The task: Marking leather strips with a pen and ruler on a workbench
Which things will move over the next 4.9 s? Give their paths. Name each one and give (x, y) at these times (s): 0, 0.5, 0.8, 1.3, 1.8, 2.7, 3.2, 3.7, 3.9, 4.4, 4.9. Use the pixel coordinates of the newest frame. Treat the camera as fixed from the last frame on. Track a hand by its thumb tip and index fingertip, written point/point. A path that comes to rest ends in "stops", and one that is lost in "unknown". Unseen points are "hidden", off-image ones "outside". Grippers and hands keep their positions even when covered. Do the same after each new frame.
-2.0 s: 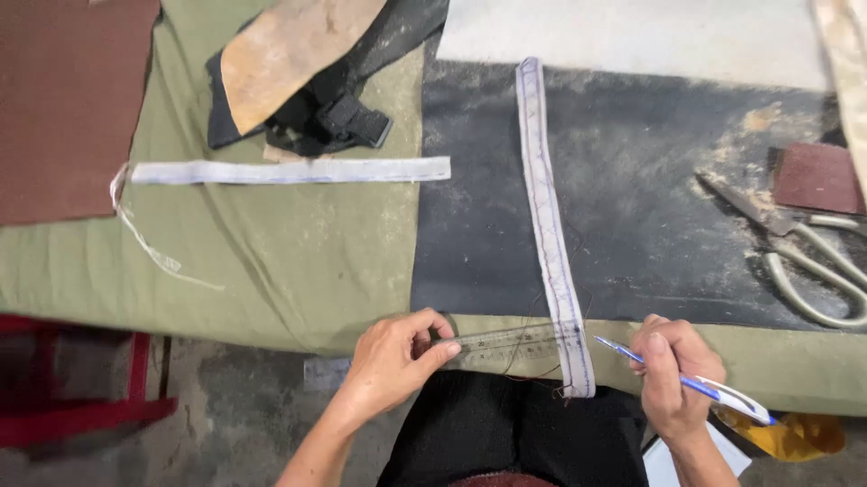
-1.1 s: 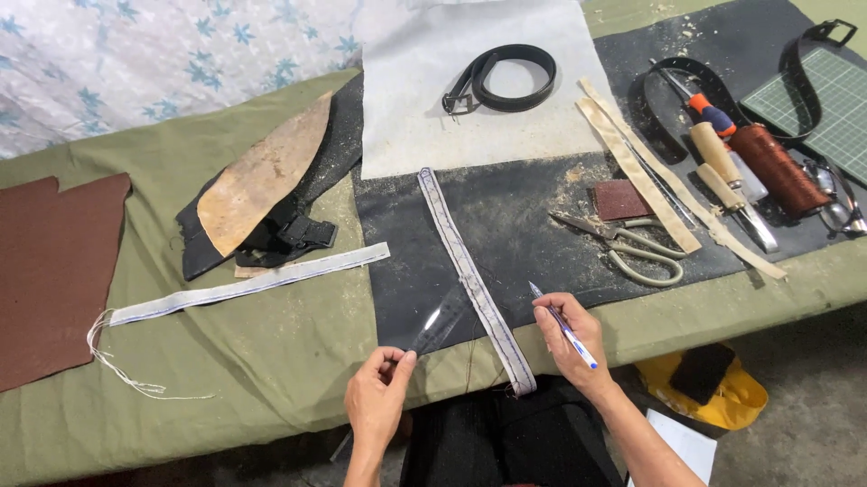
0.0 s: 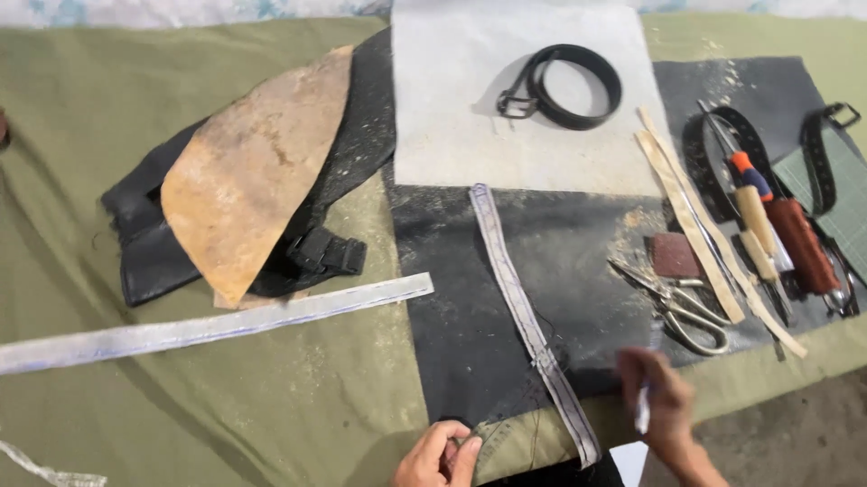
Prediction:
blue and white pen: (642, 402) (735, 280) (735, 273) (724, 322) (663, 389) (663, 391) (679, 462) (693, 358) (666, 314) (636, 297) (626, 299)
clear plastic ruler: (481, 436) (473, 414) (473, 402) (463, 408) (488, 409) (595, 365) (609, 368) (604, 370) (614, 368) stops
tan leather strip with pointed tip: (691, 226) (691, 226) (684, 212) (666, 253) (587, 331) (586, 323) (590, 375) stops
left hand: (474, 436)/(470, 439) (462, 427)/(454, 431) (460, 418)/(452, 423) (450, 431)/(448, 435) (481, 413)/(474, 427) (584, 316)/(579, 321) (603, 347)/(575, 312) (593, 355)/(571, 311) (601, 341)/(581, 306) (597, 339)/(588, 308) (596, 339)/(594, 314)
right hand: (626, 371)/(624, 358) (706, 269)/(731, 266) (704, 267)/(725, 263) (693, 318)/(712, 310) (641, 407)/(655, 394) (632, 399)/(651, 392) (653, 472)/(664, 471) (679, 335)/(636, 339) (649, 290)/(614, 295) (618, 277)/(607, 277) (609, 281)/(603, 280)

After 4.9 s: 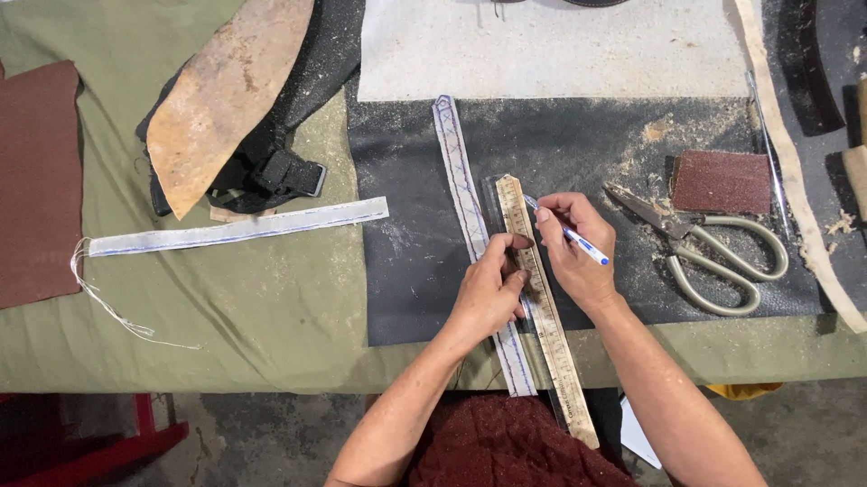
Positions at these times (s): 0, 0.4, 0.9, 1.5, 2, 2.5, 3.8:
blue and white pen: (566, 231) (563, 229) (560, 232) (557, 227) (557, 220) (561, 219) (569, 256)
right hand: (545, 209)/(545, 207) (541, 206)/(542, 201) (538, 211)/(539, 206) (535, 204)/(534, 200) (535, 197)/(533, 196) (536, 199)/(534, 201) (546, 233)/(545, 239)

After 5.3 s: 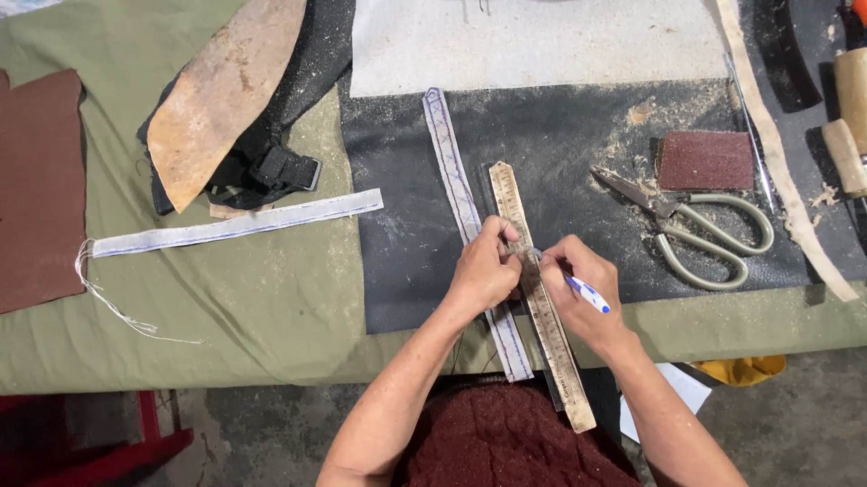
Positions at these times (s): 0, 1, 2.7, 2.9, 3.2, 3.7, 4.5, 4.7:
blue and white pen: (570, 280) (662, 333) hidden hidden (682, 420) (764, 427) (617, 355) (604, 344)
clear plastic ruler: (530, 288) (516, 288) (510, 285) (513, 285) (509, 289) (519, 309) (539, 312) (538, 313)
left hand: (517, 259)/(514, 242) (504, 264)/(501, 249) (495, 263)/(497, 249) (496, 261)/(499, 247) (494, 260)/(495, 256) (501, 269)/(512, 259) (535, 295)/(525, 292) (534, 295)/(525, 292)
right hand: (550, 259)/(548, 267) (634, 294)/(617, 291) unknown

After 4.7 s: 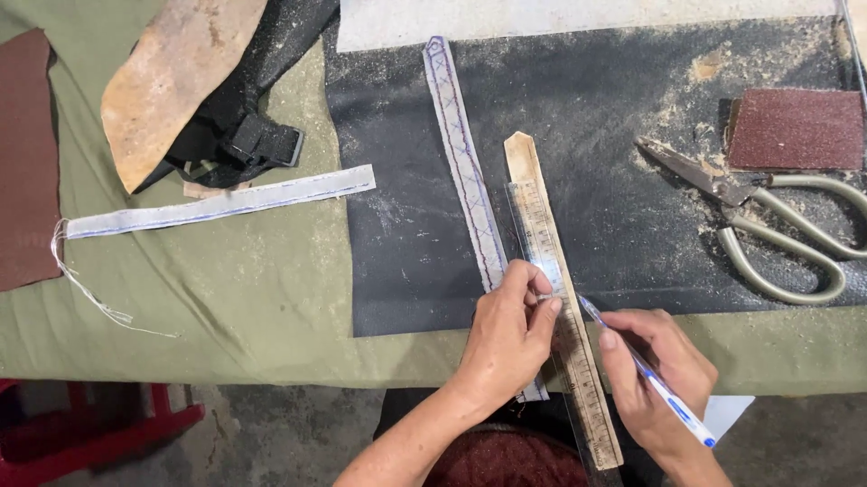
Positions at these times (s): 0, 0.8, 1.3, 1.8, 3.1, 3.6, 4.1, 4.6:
blue and white pen: (646, 371) (627, 355) (611, 346) (616, 356) (669, 446) (625, 435) (686, 453) (641, 378)
clear plastic ruler: (559, 325) (556, 324) (556, 327) (551, 326) (548, 341) (529, 341) (551, 352) (552, 351)
tan leather strip with pointed tip: (561, 298) (561, 298) (561, 298) (561, 298) (561, 298) (546, 276) (541, 269) (541, 269)
left hand: (555, 302)/(544, 298) (551, 301)/(543, 298) (544, 302)/(547, 294) (548, 302)/(546, 293) (540, 314)/(536, 313) (523, 319)/(517, 318) (544, 317)/(541, 302) (543, 316)/(540, 302)
right hand: (607, 330)/(606, 320) (592, 315)/(594, 306) (579, 306)/(578, 302) (582, 314)/(579, 320) (636, 413)/(622, 397) (583, 399)/(600, 409) (662, 414)/(664, 390) (602, 337)/(601, 324)

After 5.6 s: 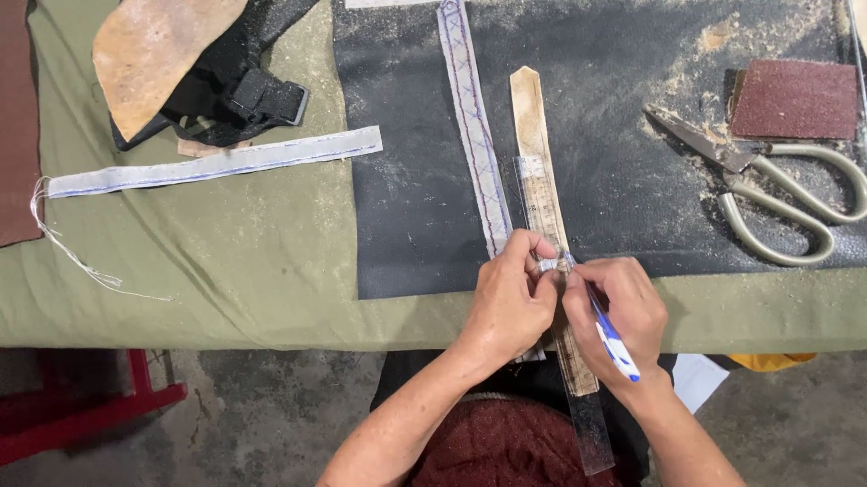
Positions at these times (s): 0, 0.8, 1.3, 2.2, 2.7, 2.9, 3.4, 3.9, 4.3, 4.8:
blue and white pen: (606, 326) (649, 378) (622, 353) (632, 382) (663, 420) (636, 420) (593, 340) (650, 361) (637, 336) (608, 322)
clear plastic ruler: (559, 308) (562, 313) (561, 311) (562, 312) (558, 328) (524, 317) (478, 292) (533, 292) (543, 292) (540, 287)
tan leather strip with pointed tip: (550, 229) (550, 229) (550, 229) (550, 229) (550, 229) (552, 233) (531, 168) (521, 156) stops
left hand: (551, 276)/(551, 260) (554, 277)/(552, 264) (553, 279)/(553, 266) (554, 282)/(552, 269) (553, 298)/(551, 296) (519, 292)/(518, 291) (473, 272)/(471, 266) (529, 268)/(529, 250) (536, 266)/(534, 251) (536, 264)/(532, 252)
right hand: (578, 274)/(575, 280) (615, 331)/(608, 334) (593, 308)/(591, 318) (602, 337)/(596, 346) (627, 381)/(619, 364) (597, 390)/(601, 382) (561, 318)/(572, 325) (631, 323)/(610, 291) (602, 295)/(594, 284) (574, 281)/(572, 283)

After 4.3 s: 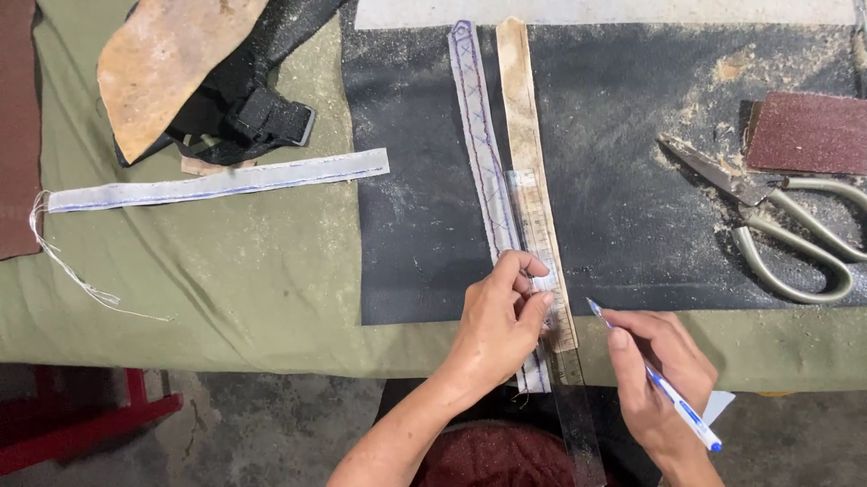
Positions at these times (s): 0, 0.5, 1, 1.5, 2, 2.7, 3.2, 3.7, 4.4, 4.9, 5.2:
blue and white pen: (653, 375) (623, 359) (611, 364) (611, 389) (622, 403) (658, 450) (636, 400) (589, 357) (804, 453) (681, 242) (616, 132)
clear plastic ruler: (554, 325) (551, 319) (550, 320) (549, 319) (549, 319) (549, 324) (445, 331) (427, 343) (425, 351) (415, 332) (417, 330)
tan leather strip with pointed tip: (532, 183) (532, 183) (532, 183) (532, 183) (532, 183) (532, 183) (532, 183) (532, 197) (641, 240) (630, 268) (623, 283)
left hand: (546, 296)/(545, 281) (547, 294)/(543, 282) (545, 295)/(542, 283) (544, 297)/(544, 287) (544, 297)/(544, 285) (542, 299)/(542, 285) (429, 298)/(422, 276) (415, 314)/(413, 283) (409, 321)/(412, 294) stops
right hand: (616, 330)/(607, 317) (587, 314)/(585, 315) (580, 317)/(580, 321) (579, 334)/(579, 340) (589, 348)/(588, 356) (632, 398)/(623, 404) (602, 363)/(612, 355) (547, 336)/(583, 324) (723, 364)/(765, 374) unknown

